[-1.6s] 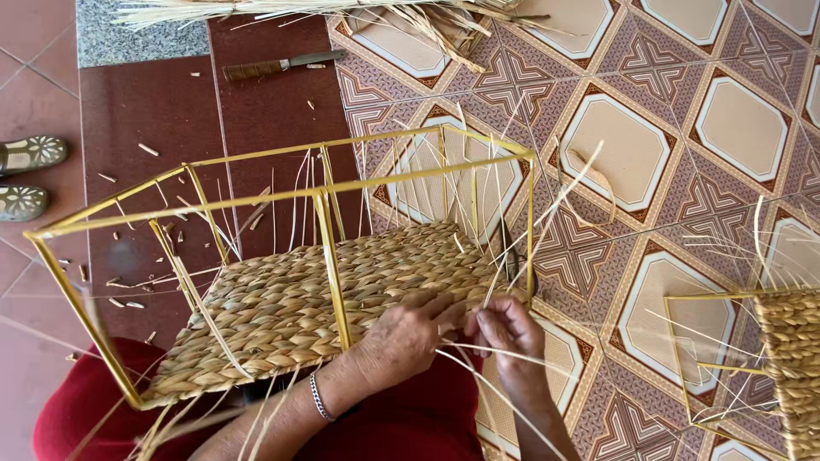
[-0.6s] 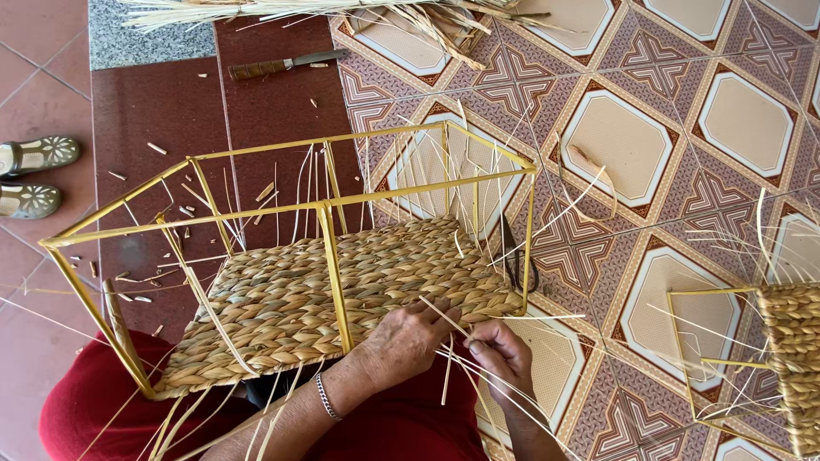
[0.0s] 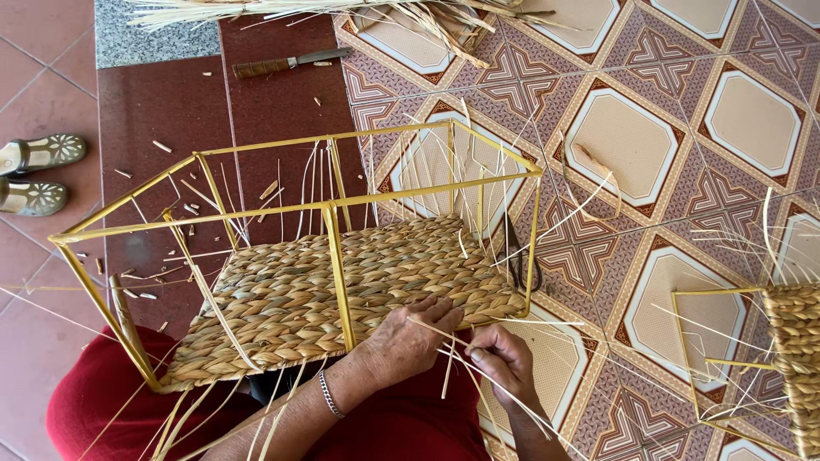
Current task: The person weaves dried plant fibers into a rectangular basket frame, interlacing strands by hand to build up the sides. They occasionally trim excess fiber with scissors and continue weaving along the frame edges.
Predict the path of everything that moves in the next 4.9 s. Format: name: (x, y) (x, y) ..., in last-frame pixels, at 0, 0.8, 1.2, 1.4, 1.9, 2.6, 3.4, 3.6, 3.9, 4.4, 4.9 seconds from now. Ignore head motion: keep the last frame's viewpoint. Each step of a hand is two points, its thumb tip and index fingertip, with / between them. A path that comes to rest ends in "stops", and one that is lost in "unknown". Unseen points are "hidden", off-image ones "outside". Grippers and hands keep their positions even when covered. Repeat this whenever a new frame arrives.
woven basket with gold wire frame: (328, 275) (298, 187) (297, 187) (302, 186) (307, 188) (307, 185) stops
left hand: (438, 333)/(456, 310) (407, 149)/(407, 159) (401, 162)/(395, 164) (388, 189)/(389, 180) (372, 150)/(369, 160) (392, 202)/(401, 192) (384, 161)/(390, 154) (385, 168)/(392, 156) (393, 180)/(400, 159) (391, 193)/(406, 176) (394, 201)/(393, 183)
right hand: (478, 354)/(479, 355) (464, 196)/(470, 177) (388, 229)/(381, 213) (386, 219)/(391, 208) (401, 242)/(402, 235) (419, 205)/(415, 224) (405, 214)/(405, 195) (405, 214)/(405, 195) (404, 219)/(404, 198) (404, 205)/(411, 208) (437, 237)/(438, 244)

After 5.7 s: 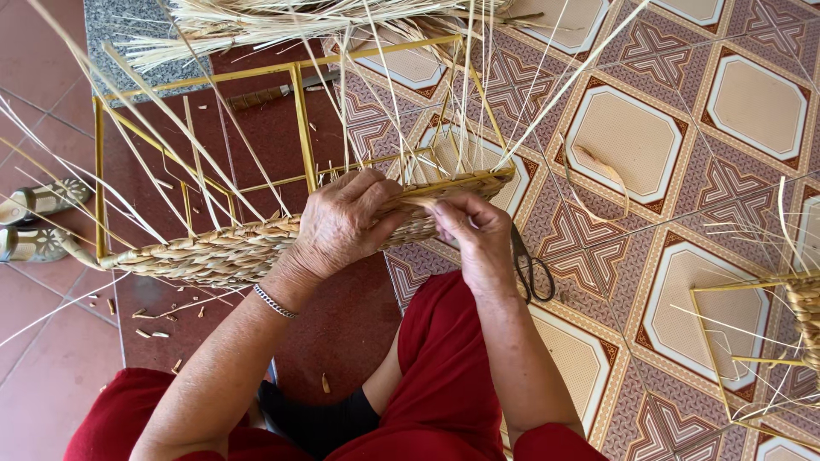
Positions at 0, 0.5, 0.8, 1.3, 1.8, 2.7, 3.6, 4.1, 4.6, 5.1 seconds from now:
left hand: (409, 215)/(396, 194) (391, 180)/(385, 168) (388, 170)/(402, 167) (399, 174)/(397, 169) (394, 174)/(401, 170) (406, 190)/(416, 190) (414, 188)/(412, 189) (412, 177)/(409, 181) (403, 182)/(412, 162) (401, 171)/(396, 146)
right hand: (440, 209)/(436, 209) (418, 213)/(421, 199) (418, 222)/(418, 202) (420, 223)/(420, 199) (420, 223)/(424, 197) (419, 224)/(423, 199) (438, 216)/(442, 221) (436, 255)/(440, 262) (428, 206)/(423, 199) (432, 197)/(432, 190)

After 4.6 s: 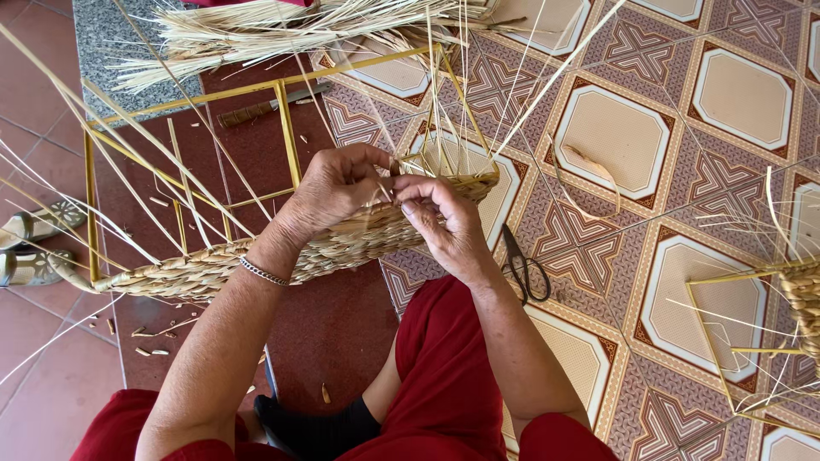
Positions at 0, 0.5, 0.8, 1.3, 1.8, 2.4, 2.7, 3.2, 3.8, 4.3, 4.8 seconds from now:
left hand: (383, 184)/(392, 164) (382, 173)/(374, 149) (376, 185)/(396, 178) (385, 179)/(396, 175) (393, 192)/(398, 188) (400, 190)/(404, 181) (387, 200)/(403, 195) (397, 195)/(396, 194) (400, 205)/(403, 195) (407, 203)/(412, 197) (403, 191)/(407, 188)
right hand: (409, 206)/(404, 200) (413, 197)/(411, 190) (421, 208)/(424, 202) (414, 225)/(407, 201) (407, 228)/(407, 200) (406, 210)/(415, 199) (400, 208)/(411, 211) (413, 222)/(416, 228) (441, 206)/(441, 206) (419, 193)/(412, 178) (423, 191)/(423, 189)

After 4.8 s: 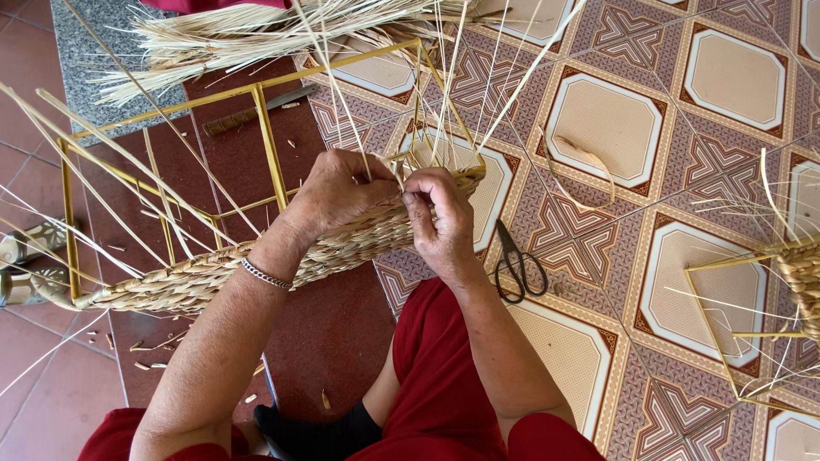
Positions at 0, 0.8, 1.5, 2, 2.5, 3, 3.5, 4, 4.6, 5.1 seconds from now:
woven basket with gold wire frame: (279, 218) (279, 219) (280, 218) (271, 228) (287, 216) (284, 217) (260, 223) stops
long tan fiber strip: (584, 156) (584, 156) (584, 156) (584, 156) (584, 156) (584, 156) (514, 211) (395, 302) (338, 329) (386, 299)
left hand: (390, 191)/(394, 188) (392, 191)/(404, 186) (402, 203)/(402, 197) (396, 204)/(389, 197) (402, 207)/(402, 206) (400, 200)/(394, 195) (388, 293)/(382, 272) (361, 311)/(372, 289) (175, 330)/(184, 330) (259, 306)/(271, 302)
right hand: (410, 190)/(409, 188) (414, 214)/(410, 196) (407, 213)/(419, 202) (396, 210)/(402, 213) (494, 209)/(494, 214) (559, 211)/(560, 206) (502, 279)/(498, 270) (437, 322)/(433, 320) (456, 330)/(457, 329) (508, 298)/(508, 295)

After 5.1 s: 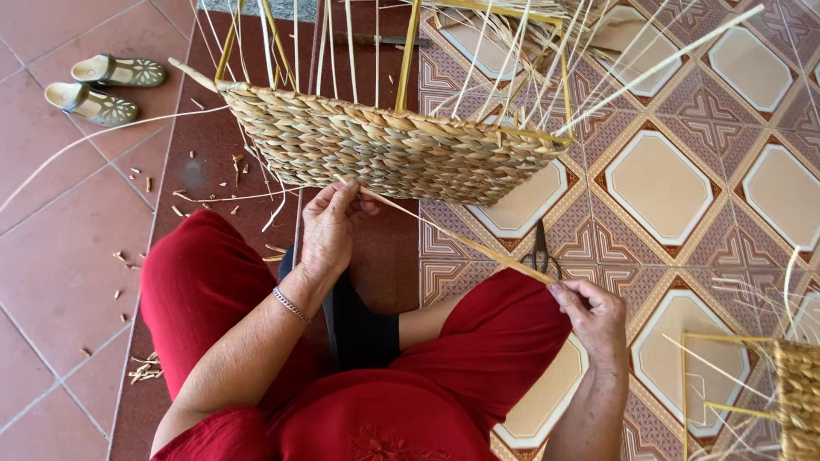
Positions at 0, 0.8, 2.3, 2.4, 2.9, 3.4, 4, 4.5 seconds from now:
black scissors: (541, 255) (541, 255) (541, 255) (541, 255) (539, 256) (546, 254) (478, 293) (441, 276)
long tan fiber strip: (455, 237) (497, 305) (450, 247) (445, 247) (391, 202) (382, 212) stops
left hand: (353, 184)/(363, 187) (454, 236)/(477, 254) (442, 255)/(444, 252) (437, 252)/(441, 247) (374, 200)/(375, 200) (364, 205)/(369, 206) stops
right hand: (556, 289)/(557, 288) (519, 327)/(518, 320) (555, 237)/(552, 231) (546, 264)/(553, 266) (529, 276)/(552, 266) (541, 270)/(564, 255) (506, 287)/(449, 274) (464, 263)/(411, 258)

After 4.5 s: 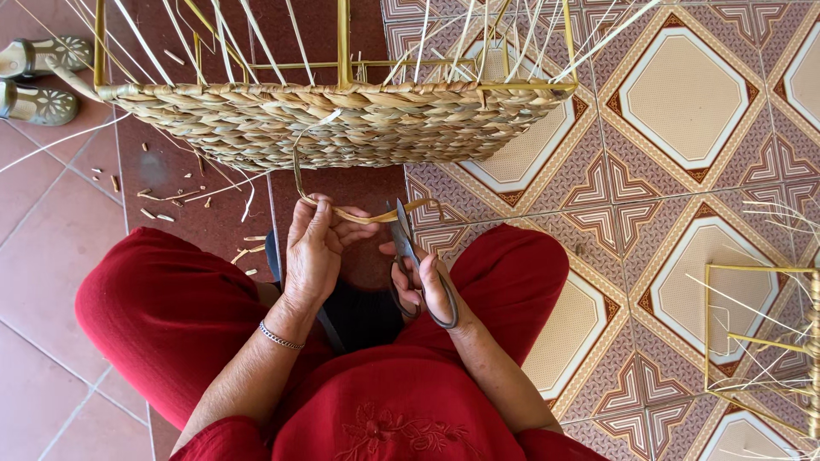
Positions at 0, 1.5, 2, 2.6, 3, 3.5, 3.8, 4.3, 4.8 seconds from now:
black scissors: (416, 266) (401, 240) stops
long tan fiber strip: (340, 211) (427, 243) (436, 237) (449, 259) (470, 249) (487, 241) (476, 251) (473, 245) (463, 241)
left hand: (321, 204)/(330, 201) (407, 273)/(408, 269) (407, 274)/(412, 269) (404, 305)/(403, 305) (389, 329)/(384, 326) (404, 301)/(402, 288) (400, 289)/(405, 284) (397, 291)/(396, 266) (398, 310)/(401, 282)
right hand: (436, 253)/(383, 248) (420, 257)/(418, 248) (421, 271)/(418, 259) (462, 253)/(458, 244) (493, 237)/(493, 227) (532, 219)/(521, 208) (442, 271)/(442, 244) (437, 268)/(440, 240) (458, 255)/(468, 227)

